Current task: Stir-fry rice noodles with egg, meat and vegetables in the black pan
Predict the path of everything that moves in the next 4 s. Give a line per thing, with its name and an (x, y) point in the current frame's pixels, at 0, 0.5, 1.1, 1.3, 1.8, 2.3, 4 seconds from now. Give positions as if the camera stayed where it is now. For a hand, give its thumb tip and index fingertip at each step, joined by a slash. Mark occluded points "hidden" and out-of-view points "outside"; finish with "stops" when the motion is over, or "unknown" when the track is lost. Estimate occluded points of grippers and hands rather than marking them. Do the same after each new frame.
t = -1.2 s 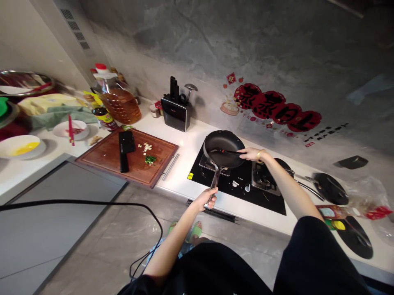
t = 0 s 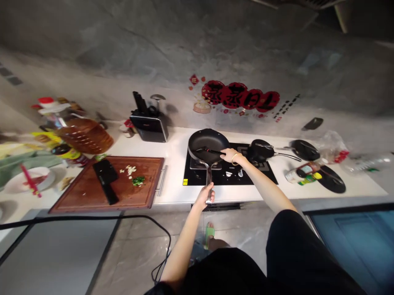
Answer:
black spatula with red band: (211, 151) (270, 161) (333, 173) (323, 169) (295, 170) (281, 171) (269, 178)
small white jar: (291, 175) (291, 175) (297, 175) (296, 175) (291, 188) (285, 189) (285, 189)
round black jar lid: hidden hidden (300, 172) (298, 172) (293, 185) stops
left hand: (213, 182)/(212, 187) (248, 182)/(243, 179) (305, 181)/(291, 171) (302, 179)/(292, 171) (298, 192)/(289, 183) (292, 193)/(285, 184) (291, 195)/(280, 184)

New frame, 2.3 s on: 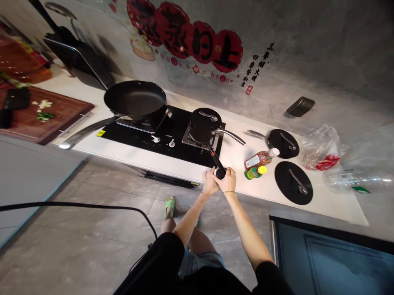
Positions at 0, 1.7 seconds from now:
black spatula with red band: (212, 152) (201, 157)

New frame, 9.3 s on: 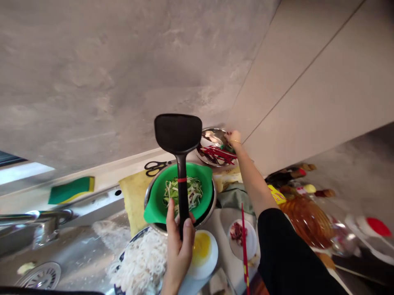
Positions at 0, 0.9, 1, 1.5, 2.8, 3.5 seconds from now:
black spatula with red band: (182, 176) outside outside outside outside outside
left hand: (193, 223)/(176, 204) outside outside outside outside outside

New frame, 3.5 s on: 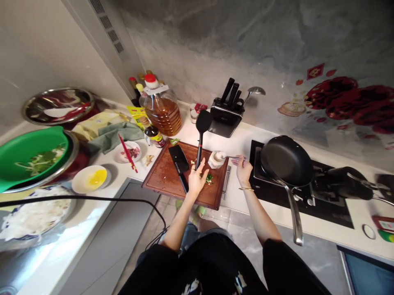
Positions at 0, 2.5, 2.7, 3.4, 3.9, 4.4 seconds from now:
black spatula with red band: (201, 142) (294, 174) (291, 174) (296, 177) (295, 176) (235, 157)
metal spoon: (228, 157) (305, 164) (307, 165) (312, 169) (321, 172) (238, 157)
left hand: (206, 170)/(203, 159) (278, 189)/(278, 176) (275, 188)/(276, 176) (278, 193)/(279, 181) (279, 194)/(278, 181) (231, 192)/(223, 178)
right hand: (242, 156)/(236, 157) (321, 166)/(314, 167) (326, 167)/(319, 166) (333, 173)/(325, 172) (345, 179)/(334, 176) (257, 158)/(249, 159)

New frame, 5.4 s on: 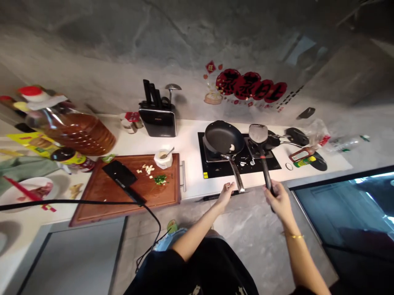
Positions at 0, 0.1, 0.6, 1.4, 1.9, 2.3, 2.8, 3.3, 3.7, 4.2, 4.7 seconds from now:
black spatula with red band: (262, 156) (263, 150) (253, 142) (237, 135) (249, 145) (240, 137) (267, 151) (279, 189) (282, 189) (257, 158) (245, 157)
left hand: (232, 183)/(232, 184) (239, 180)/(240, 184) (240, 176)/(243, 180) (227, 180)/(232, 182) (229, 182)/(232, 185) (220, 194)/(222, 196) (250, 231)/(244, 220) outside outside (257, 226)/(249, 217) (241, 192)/(235, 189)
right hand: (265, 188)/(266, 178) (275, 177)/(276, 168) (274, 142)/(268, 140) (252, 135)/(247, 132) (266, 143)/(260, 141) (255, 138)/(250, 136) (280, 161)/(276, 153) (285, 206)/(284, 192) (292, 206)/(288, 193) (273, 178)/(269, 169) (256, 173)/(254, 168)

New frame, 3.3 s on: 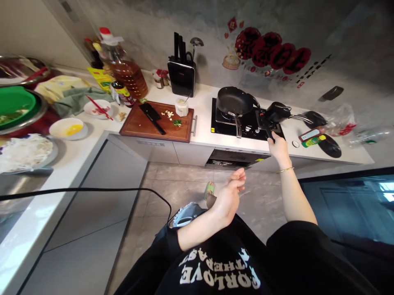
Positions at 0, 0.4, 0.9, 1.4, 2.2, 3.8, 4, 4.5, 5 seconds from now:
black spatula with red band: (267, 127) (271, 131) (259, 118) (250, 122) (253, 124) hidden (118, 54) (163, 69) (257, 104)
white and green salt bag: hidden hidden hidden hidden hidden (106, 84) (92, 76) (83, 33) (224, 62)
left hand: (241, 182)/(244, 170) (244, 194)/(246, 178) (243, 151)/(239, 148) (238, 137)/(233, 135) (232, 135)/(228, 132) (111, 93)/(110, 91) (90, 84)/(95, 87) (79, 44)/(83, 51) (216, 67)/(213, 70)
right hand: (269, 139)/(272, 132) (275, 142)/(277, 136) (270, 136)/(269, 130) (258, 138)/(257, 135) (257, 137)/(258, 137) unknown

